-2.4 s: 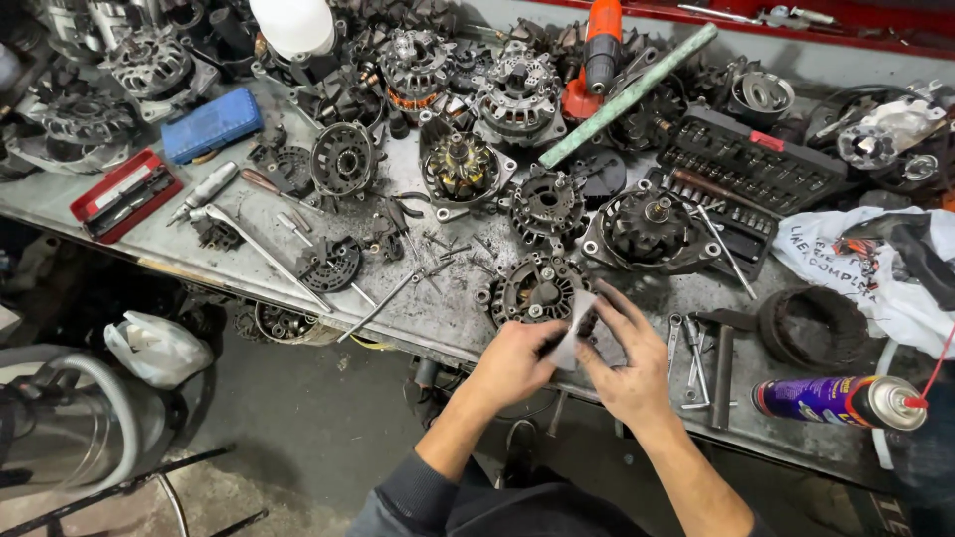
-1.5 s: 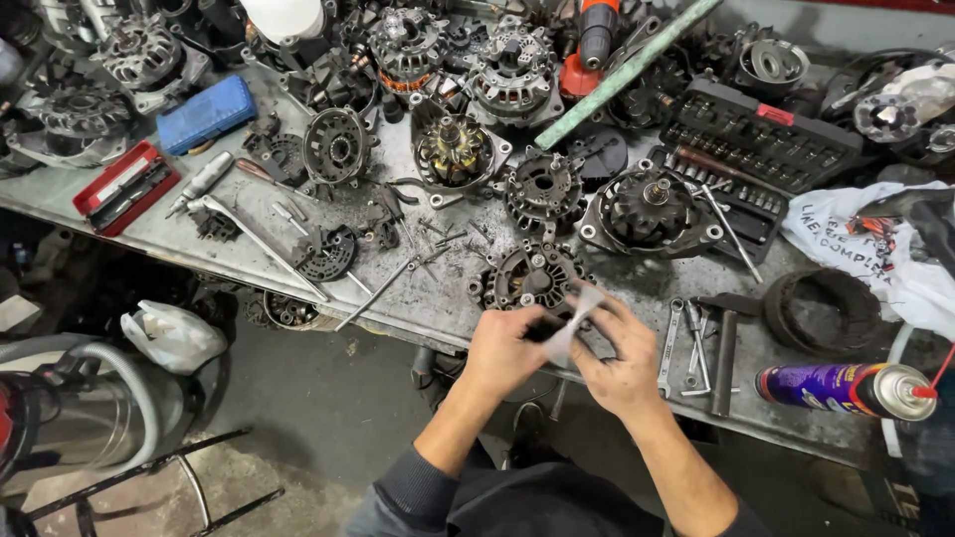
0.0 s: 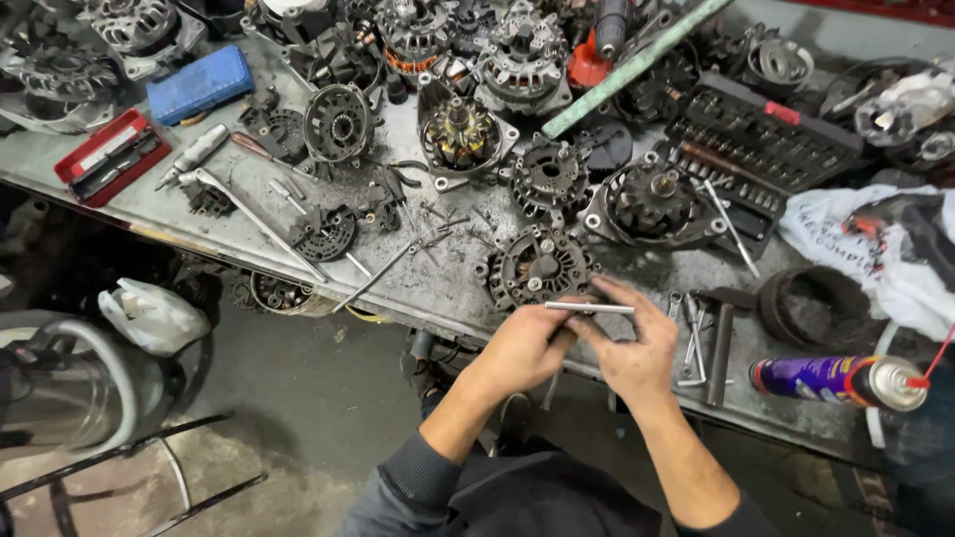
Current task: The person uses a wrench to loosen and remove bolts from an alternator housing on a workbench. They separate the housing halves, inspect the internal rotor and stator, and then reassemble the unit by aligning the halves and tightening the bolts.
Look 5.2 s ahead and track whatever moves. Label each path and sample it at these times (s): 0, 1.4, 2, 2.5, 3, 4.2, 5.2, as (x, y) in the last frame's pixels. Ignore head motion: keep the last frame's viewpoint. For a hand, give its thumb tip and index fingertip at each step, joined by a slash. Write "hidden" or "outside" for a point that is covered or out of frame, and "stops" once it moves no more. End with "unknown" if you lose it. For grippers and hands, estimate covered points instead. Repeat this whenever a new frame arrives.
T-handle socket wrench: (588, 309) (585, 306) (575, 318) (591, 316) (587, 327) (656, 290) (618, 315)
left hand: (568, 335)/(587, 313) (564, 331)/(573, 311) (559, 339)/(559, 320) (556, 342)/(570, 320) (568, 349)/(567, 330) (568, 333)/(562, 323) (552, 338)/(555, 333)
right hand: (566, 317)/(593, 284) (564, 314)/(565, 295) (562, 331)/(566, 298) (562, 334)/(575, 293) (564, 333)/(568, 299) (664, 288)/(662, 275) (628, 326)/(635, 323)

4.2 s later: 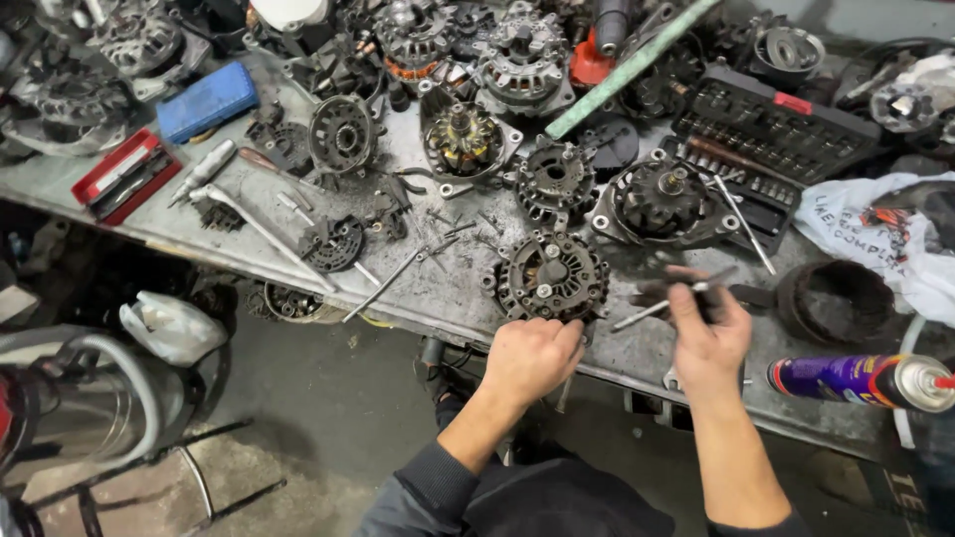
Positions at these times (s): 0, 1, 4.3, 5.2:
T-handle socket wrench: (664, 304) (650, 321) (683, 334) (683, 334)
wooden-handled screwdriver: (270, 166) (270, 166) (175, 25) (642, 466)
alternator rear housing with stator: (551, 279) (551, 279) (551, 279) (600, 297)
left hand: (579, 335)/(573, 325) (563, 341)/(565, 336) (261, 67)/(264, 64) (579, 299)/(575, 255)
right hand: (676, 288)/(675, 274) (641, 326)/(648, 322) unknown

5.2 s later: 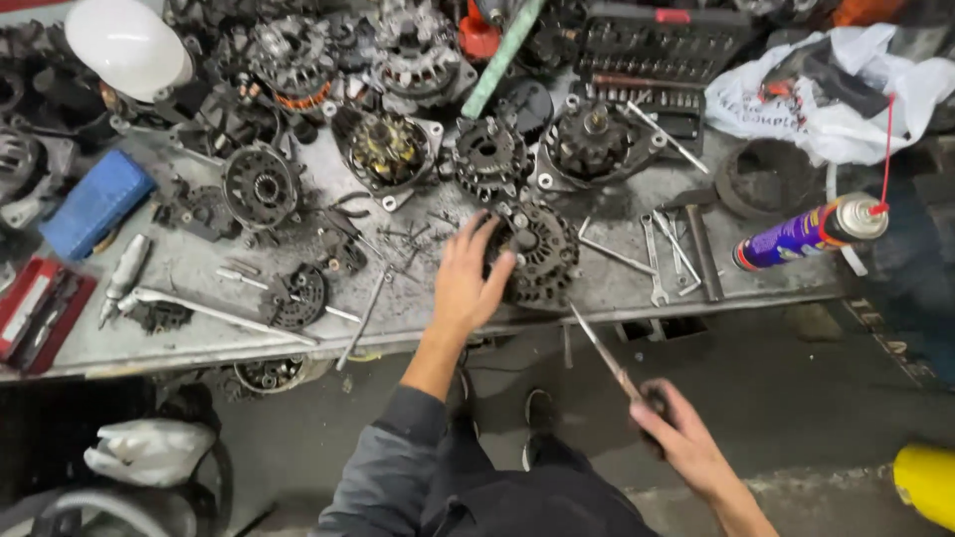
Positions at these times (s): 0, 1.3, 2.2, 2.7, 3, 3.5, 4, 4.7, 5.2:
wooden-handled screwdriver: (627, 385) (563, 327) (584, 335) (593, 332) (608, 332) (608, 331) (610, 337) (599, 324) (581, 333)
left hand: (511, 260)/(493, 222) (535, 307)/(495, 216) (524, 309)/(493, 211) (520, 307)/(490, 214) (519, 308)/(489, 216) (519, 311)/(491, 217) (522, 307)/(488, 217) (523, 308)/(487, 215) (518, 300)/(481, 216)
right hand: (637, 415)/(631, 402) (551, 337)/(560, 357) (584, 355)/(594, 360) (594, 357)/(602, 365) (614, 354)/(626, 351) (619, 353)/(627, 349) (620, 339)/(607, 343) (605, 339)/(620, 354) (596, 338)/(594, 375)

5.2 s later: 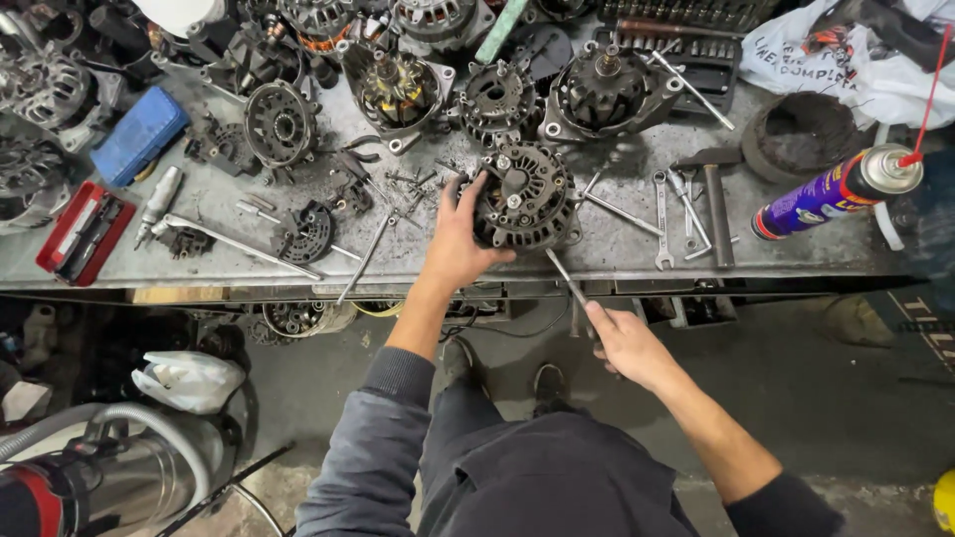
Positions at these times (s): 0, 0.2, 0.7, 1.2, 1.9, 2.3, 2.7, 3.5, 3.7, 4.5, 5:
wooden-handled screwdriver: (580, 300) (581, 304) (587, 298) (569, 305) (549, 315) (535, 300) (539, 300) (613, 348) (600, 317) (597, 295) (603, 304)
left hand: (516, 259)/(487, 172) (518, 261)/(479, 175) (467, 215)/(464, 206) (467, 208)/(465, 190) (473, 208)/(469, 187) (474, 210)/(471, 189) (471, 204)/(473, 189) (456, 172)/(468, 178) (465, 151)/(475, 161) (472, 141)/(478, 164) (473, 145)/(481, 167)
right hand: (594, 306)/(590, 344) (594, 305)/(592, 349) (592, 314)/(603, 326) (583, 311)/(577, 349) (548, 302)/(554, 334) (538, 311)/(555, 329) (539, 315)/(559, 323) (624, 351)/(607, 375) (613, 324)/(604, 349) (608, 293)/(600, 321) (612, 291)/(602, 329)

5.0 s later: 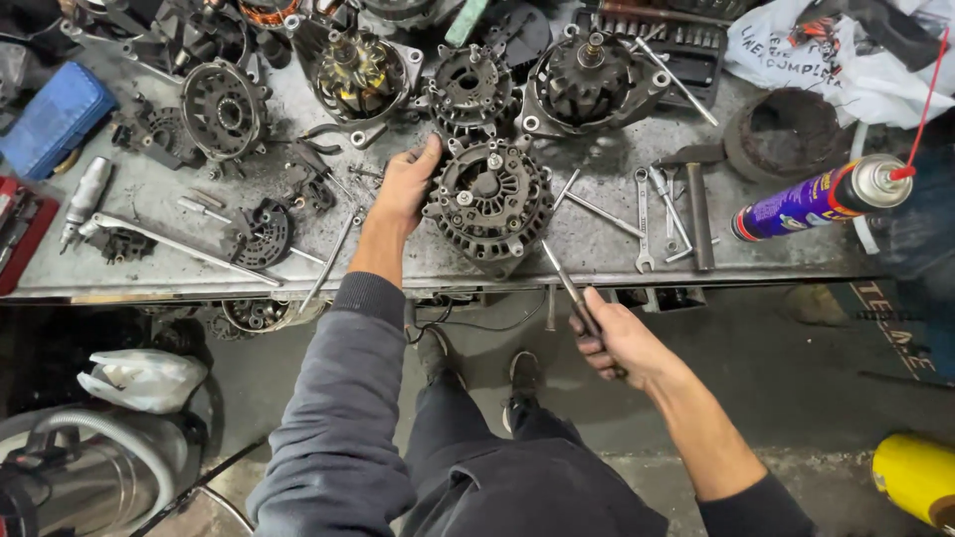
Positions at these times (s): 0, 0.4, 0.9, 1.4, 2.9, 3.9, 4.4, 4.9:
wooden-handled screwdriver: (579, 303) (569, 299) (638, 253) (609, 207) (566, 189) stops
alternator rear housing with stator: (491, 198) (486, 199) (474, 200) (478, 202) (348, 224) (409, 277) (400, 281) (372, 282)
left hand: (436, 134)/(446, 156) (421, 124)/(439, 148) (511, 280)/(429, 215) (484, 281)/(435, 185) (380, 324)/(316, 218) (374, 343)/(336, 255) (360, 344)/(349, 258) (342, 341)/(331, 272)
right hand: (589, 291)/(579, 329) (580, 306)/(572, 341) (624, 271)/(642, 278) (620, 226)/(636, 215) (447, 264)/(436, 240) (507, 347)/(495, 334) (431, 311)/(421, 305) (435, 309)/(427, 306)

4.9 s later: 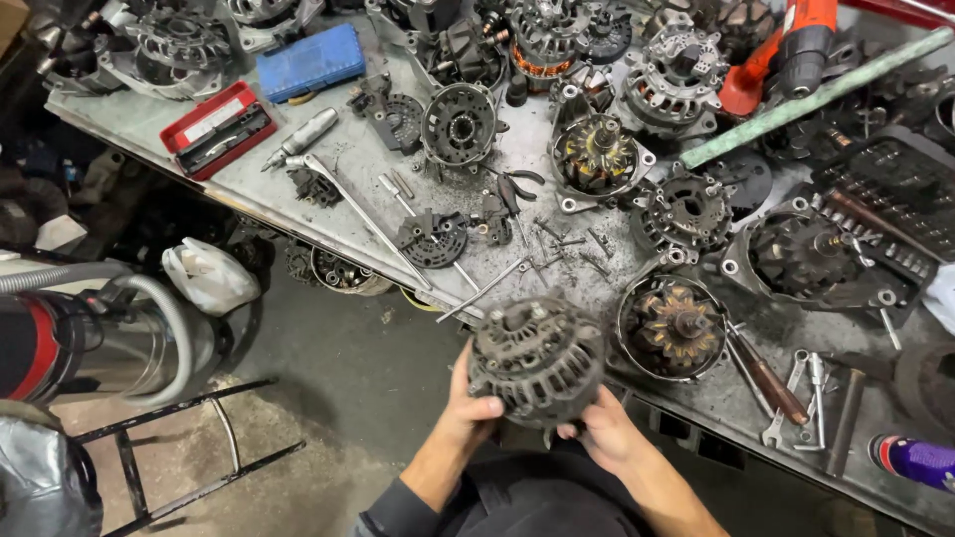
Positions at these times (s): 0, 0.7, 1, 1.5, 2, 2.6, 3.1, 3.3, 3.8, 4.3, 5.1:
alternator rear housing with stator: (537, 359) (542, 335) (549, 325) (549, 317) (552, 317) (553, 305) stops
left hand: (499, 410)/(495, 326) (538, 382)/(502, 299) (542, 383)/(508, 288) (542, 373)/(513, 286) (548, 377)/(510, 286) (635, 364)/(631, 316) (653, 352)/(658, 316) (657, 355)/(657, 313) (660, 348)/(663, 316) (658, 339)/(661, 312) (664, 341)/(650, 317)
right hand: (562, 402)/(552, 393) (568, 374)/(558, 368) (565, 357)/(572, 377) (543, 359)/(566, 306) (553, 375)/(564, 324) (680, 355)/(708, 318) (673, 357)/(688, 305) (664, 358)/(687, 306) (673, 363)/(684, 308) (676, 358)/(674, 304) (674, 353)/(689, 309)

